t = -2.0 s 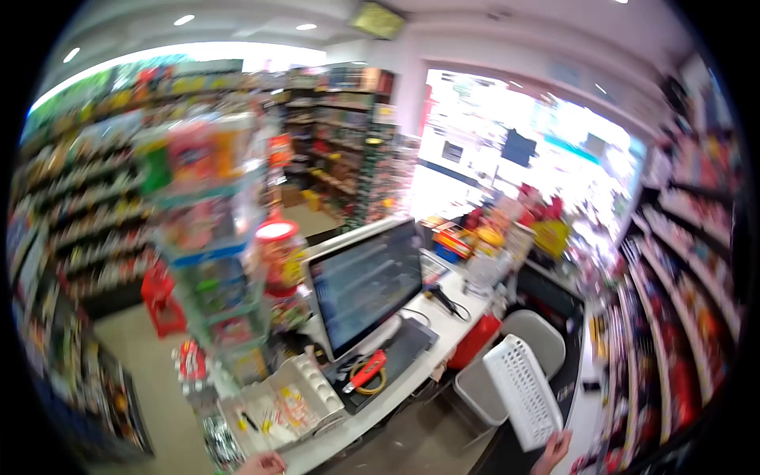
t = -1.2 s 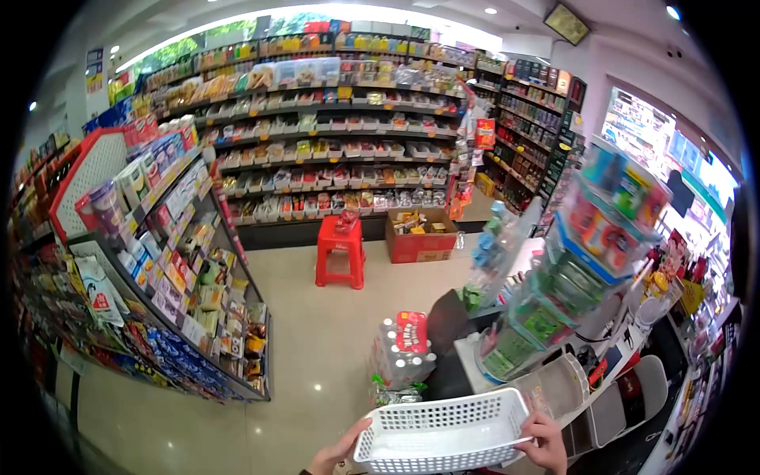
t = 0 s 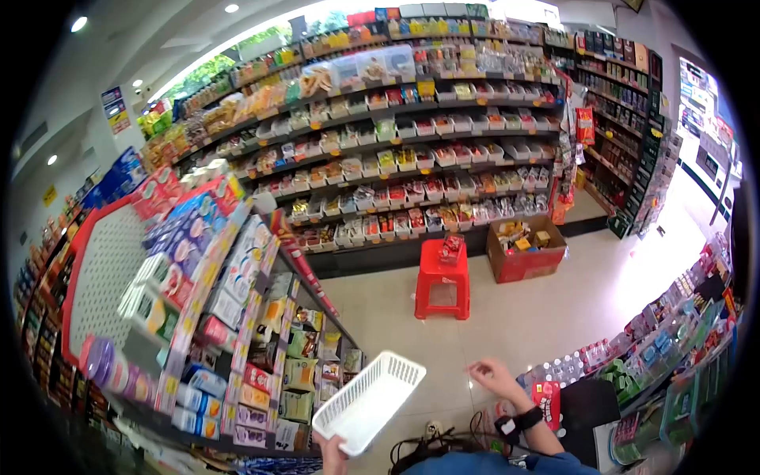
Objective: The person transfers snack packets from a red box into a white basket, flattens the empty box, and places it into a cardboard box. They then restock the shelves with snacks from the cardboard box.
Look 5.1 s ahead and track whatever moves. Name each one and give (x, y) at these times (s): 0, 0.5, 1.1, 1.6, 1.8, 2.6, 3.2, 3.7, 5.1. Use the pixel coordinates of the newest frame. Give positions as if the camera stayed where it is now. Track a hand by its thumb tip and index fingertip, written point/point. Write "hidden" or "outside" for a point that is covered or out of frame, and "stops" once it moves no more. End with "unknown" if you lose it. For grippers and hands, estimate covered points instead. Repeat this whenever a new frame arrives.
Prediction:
white perforated plastic basket: (369, 403) (386, 276) (379, 219) (392, 253) (395, 247) (437, 206) (529, 323) (544, 416) (550, 417)
red cardboard snack box: (450, 248) (450, 248) (450, 248) (454, 254) (452, 244) (474, 210) (456, 397) (478, 474) (504, 361)
red snack packet: hidden hidden hidden (448, 265) (447, 255) (465, 232) (418, 394) (435, 467) (496, 410)
left hand: (346, 441)/(324, 419) (350, 297)/(342, 287) (363, 229)/(360, 230) (380, 243)/(375, 247) (382, 240)/(376, 242) (407, 208)/(411, 203) (510, 288)/(523, 290) (549, 378)/(551, 384) (484, 370)/(503, 363)
right hand: (475, 375)/(470, 371) (456, 275)/(453, 274) (453, 254)/(458, 248) (458, 262)/(460, 264) (460, 253)/(460, 253) (485, 223)/(487, 222) (428, 414)/(429, 417) outside (527, 391)/(524, 389)

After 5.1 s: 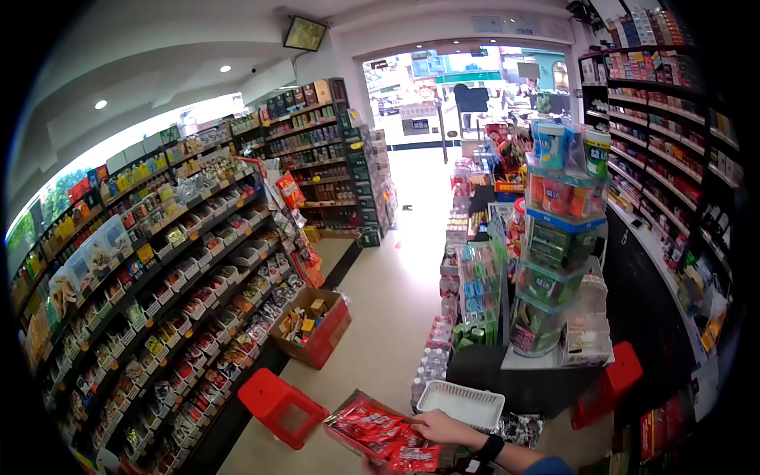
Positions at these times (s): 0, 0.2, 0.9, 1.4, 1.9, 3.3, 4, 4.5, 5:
red cardboard snack box: (374, 430) (353, 441) (356, 426) (316, 437) (339, 434) (372, 423) (335, 450) (353, 442) (385, 426)
red snack packet: (414, 457) (385, 467) (381, 448) (485, 402) hidden hidden hidden hidden hidden
small bunch of red snack packets: hidden hidden hidden hidden hidden (423, 385) (450, 399) (439, 396) (439, 396)
left hand: (369, 450)/(376, 431) (335, 459)/(347, 439) (336, 440)/(352, 426) (296, 451)/(312, 434) (317, 447)/(326, 435) (346, 434)/(359, 422) (310, 462)/(322, 446) (330, 455)/(342, 440) (369, 437)/(381, 426)
right hand: (415, 427)/(411, 427) (391, 439)/(390, 432) (392, 455)/(384, 446) (487, 396)/(485, 395) (420, 402)/(415, 394) (423, 396)/(411, 382) (458, 399)/(459, 384) (394, 449)/(377, 426) (404, 458)/(378, 428)

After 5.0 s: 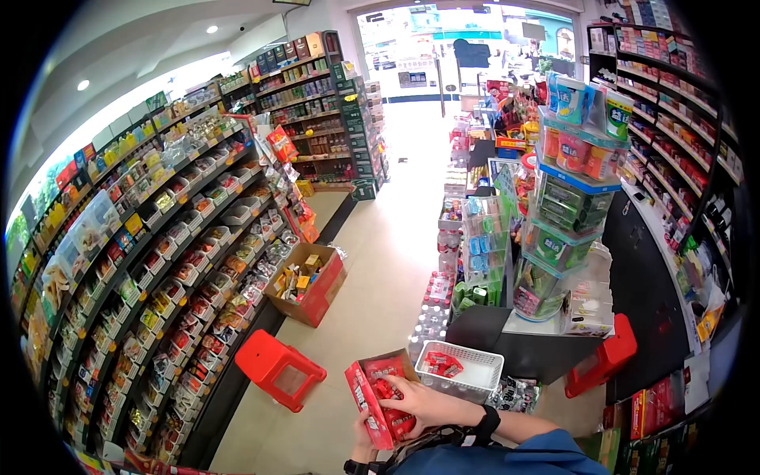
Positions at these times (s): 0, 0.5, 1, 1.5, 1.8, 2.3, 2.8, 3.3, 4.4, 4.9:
red cardboard snack box: (386, 397) (389, 396) (382, 395) (376, 398) (354, 410) (326, 433) (341, 425) (379, 397) (392, 398) (370, 398)
bunch of red sausage snack packets: (389, 389) (395, 388) (390, 396) (422, 380) (478, 341) (439, 357) stops
bunch of red sausage snack packets: hidden hidden hidden hidden hidden hidden (341, 419) (382, 386) (398, 401) (444, 366)
left hand: (369, 409)/(381, 394) (372, 407)/(383, 394) (362, 405)/(376, 393) (346, 408)/(364, 395) (325, 422)/(339, 409) (299, 448)/(311, 432) (314, 438)/(324, 425) (353, 405)/(366, 394) (368, 405)/(383, 397) (339, 406)/(351, 395)
right hand: (406, 432)/(379, 401) (413, 429)/(385, 402) (402, 428)/(383, 409) (427, 394)/(438, 373) (477, 341)/(486, 334) (441, 360)/(453, 343) (444, 368)/(445, 365) (399, 405)/(379, 374) (400, 419)/(387, 381) (430, 385)/(440, 357)

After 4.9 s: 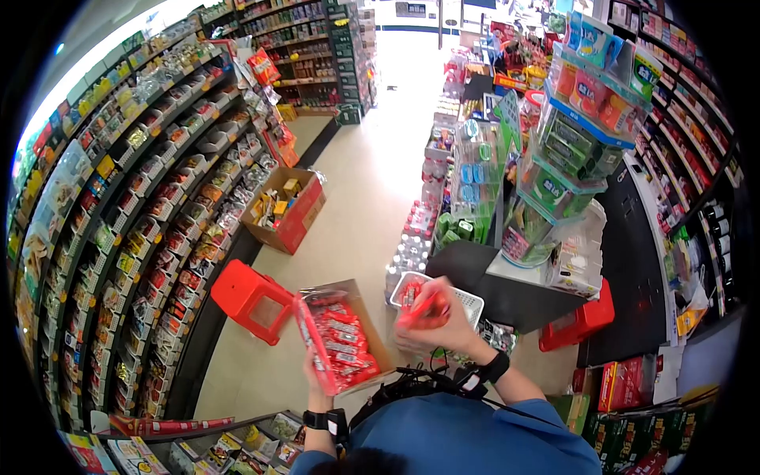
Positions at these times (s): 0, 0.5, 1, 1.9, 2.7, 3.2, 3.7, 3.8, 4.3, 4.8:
red cardboard snack box: (342, 337) (310, 359) (338, 340) (359, 330) (345, 328) (313, 344) (313, 364) (316, 363) (344, 334) (369, 344)
bunch of red sausage snack packets: (425, 309) (438, 299) (445, 308) (445, 308) (445, 308) (445, 308) hidden hidden hidden hidden
handful of red snack packets: (340, 346) (312, 362) (350, 341) (373, 344) (382, 334) (457, 284) (439, 304) (438, 302) (447, 307) (447, 307)
pair of red snack packets: hidden hidden hidden hidden hidden (318, 332) (318, 351) (319, 351) (352, 319) (369, 313)
left hand: (308, 346)/(322, 333) (281, 372)/(292, 358) (317, 351)/(329, 343) (341, 338)/(355, 333) (325, 335)/(337, 328) (284, 356)/(299, 343) (282, 379)/(294, 367) (285, 377)/(296, 368) (318, 346)/(330, 338) (336, 348)/(350, 345)
right hand: (409, 330)/(421, 297) (433, 306)/(456, 290) (370, 369)/(354, 314) (371, 370)/(358, 308) (380, 358)/(384, 312) (451, 299)/(460, 270) (441, 321)/(441, 298) (441, 320)/(442, 299) (371, 349)/(362, 321) (371, 340)/(355, 309)

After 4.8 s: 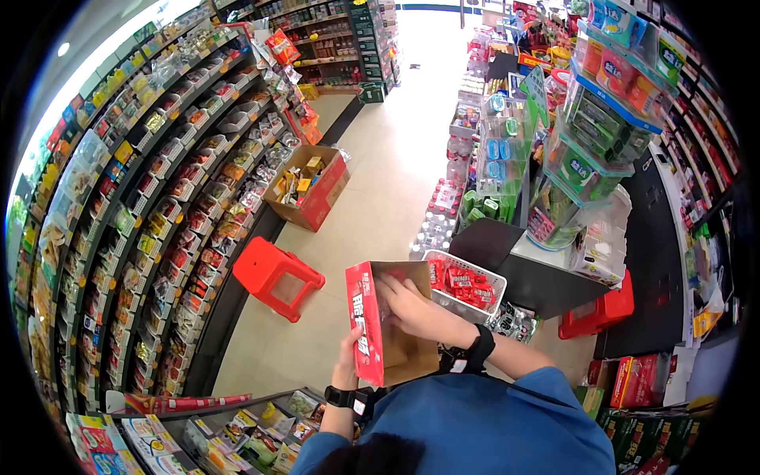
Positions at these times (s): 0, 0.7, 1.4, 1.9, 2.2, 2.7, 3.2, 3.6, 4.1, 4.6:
red cardboard snack box: (389, 322) (337, 327) (342, 340) (270, 325) (231, 321) (221, 288) (225, 222) (245, 180) (263, 149) (259, 130)
pair of red snack packets: (391, 289) (471, 269) (445, 270) hidden hidden hidden hidden hidden hidden hidden
left hand: (356, 325)/(370, 322) (306, 340)/(320, 327) (312, 359)/(323, 349) (253, 344)/(264, 331) (210, 336)/(219, 325) (201, 303)/(209, 293) (204, 234)/(213, 226) (225, 186)/(235, 181) (252, 146)/(260, 146) (251, 133)/(259, 130)
right hand: (392, 318)/(377, 285) (465, 278)/(476, 265) (352, 335)/(334, 322) (280, 321)/(276, 316) (222, 307)/(222, 300) (218, 283)/(210, 272) (223, 202)/(219, 199) (246, 158)/(245, 155) (266, 135)/(265, 133) (263, 116)/(267, 112)

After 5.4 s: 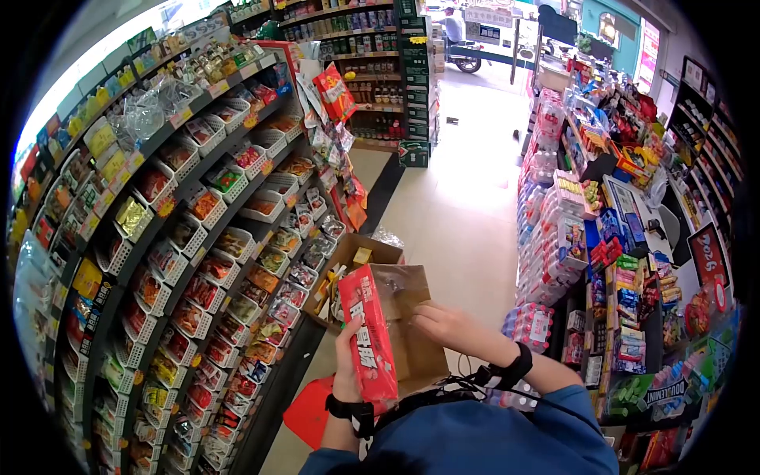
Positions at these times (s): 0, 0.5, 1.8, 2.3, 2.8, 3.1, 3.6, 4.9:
red cardboard snack box: (389, 332) (407, 325) (424, 334) (424, 334) (450, 347) (439, 351) (430, 334) (438, 342)
left hand: (357, 315)/(371, 315) (364, 311)/(387, 303) (382, 338)/(408, 317) (393, 362)/(396, 321) (424, 377)/(431, 316) (430, 380)/(435, 322) (438, 350)/(426, 317) (377, 312)/(379, 334)
right hand: (423, 328)/(420, 323) (441, 355)/(444, 328) (470, 294)/(456, 294) (470, 297)/(446, 302) (452, 299)/(464, 320) (460, 292)/(478, 313) (451, 310)/(477, 313) (509, 253)/(520, 286)

